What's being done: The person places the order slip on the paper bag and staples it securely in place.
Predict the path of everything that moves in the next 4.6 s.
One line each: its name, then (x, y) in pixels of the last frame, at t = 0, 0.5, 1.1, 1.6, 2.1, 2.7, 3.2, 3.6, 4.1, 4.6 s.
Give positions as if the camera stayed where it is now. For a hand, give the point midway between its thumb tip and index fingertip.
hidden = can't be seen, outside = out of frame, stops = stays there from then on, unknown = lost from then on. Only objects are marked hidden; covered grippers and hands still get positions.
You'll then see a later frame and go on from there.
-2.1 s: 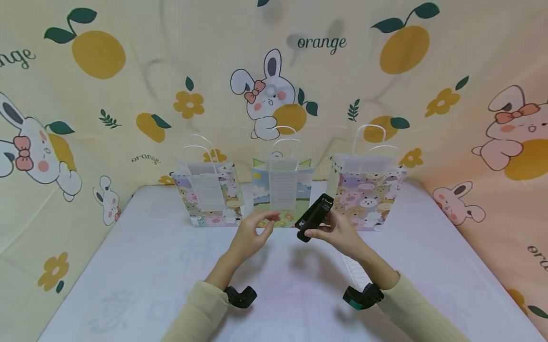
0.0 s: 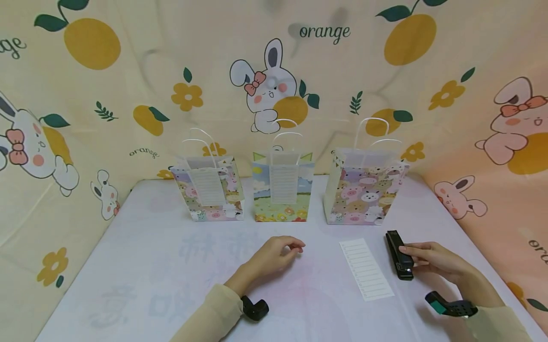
white order slip: (366, 269) (366, 269) (366, 269) (366, 269) (366, 269) (366, 267) (367, 267) (372, 262) (368, 247) (372, 224)
left hand: (306, 249) (309, 250) (320, 251) (338, 249) (348, 244) (349, 246) (352, 241) (358, 232) (360, 208) (360, 181)
right hand: (407, 249) (406, 249) (409, 248) (408, 228) (390, 217) (375, 221) (371, 230) (375, 230) (381, 215) (389, 197)

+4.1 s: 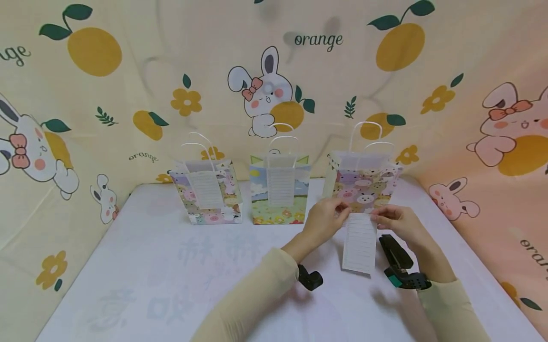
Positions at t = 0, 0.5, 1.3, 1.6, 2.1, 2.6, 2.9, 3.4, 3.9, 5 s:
white order slip: (360, 243) (363, 220) (364, 208) (364, 205) (363, 203) (357, 199) (358, 197) (356, 195) stops
left hand: (355, 210) (354, 182) (353, 169) (352, 170) (344, 169) (340, 169) (347, 169) (353, 172) stops
right hand: (376, 216) (383, 198) (385, 185) (385, 183) (380, 182) (377, 177) (375, 176) (377, 174) (378, 172) (383, 195)

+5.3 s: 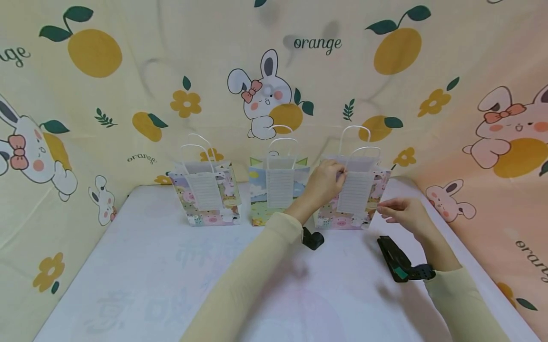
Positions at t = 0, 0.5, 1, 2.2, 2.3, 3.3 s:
right hand: (382, 207) (386, 219) (395, 232) (401, 254) (401, 253) (392, 252)

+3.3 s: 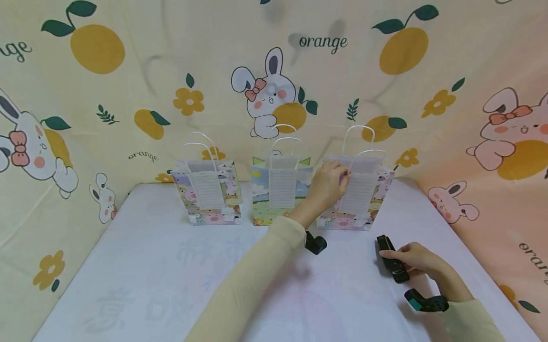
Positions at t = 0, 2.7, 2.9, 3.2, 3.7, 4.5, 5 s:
black stapler: (393, 258) hidden hidden hidden hidden (394, 166) (391, 163)

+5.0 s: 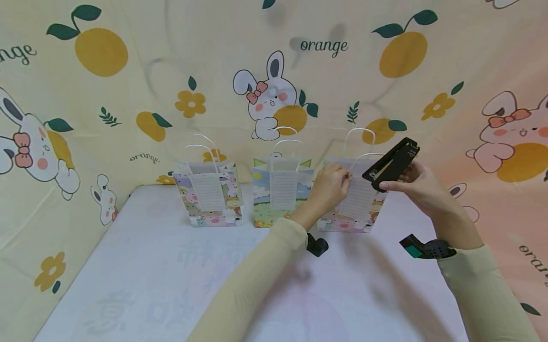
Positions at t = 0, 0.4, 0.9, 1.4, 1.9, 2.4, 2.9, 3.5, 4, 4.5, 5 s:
black stapler: (391, 165) (389, 163) (383, 166) (374, 170) (373, 170) stops
right hand: (388, 173) (385, 169) (376, 175) (369, 175) (370, 179) stops

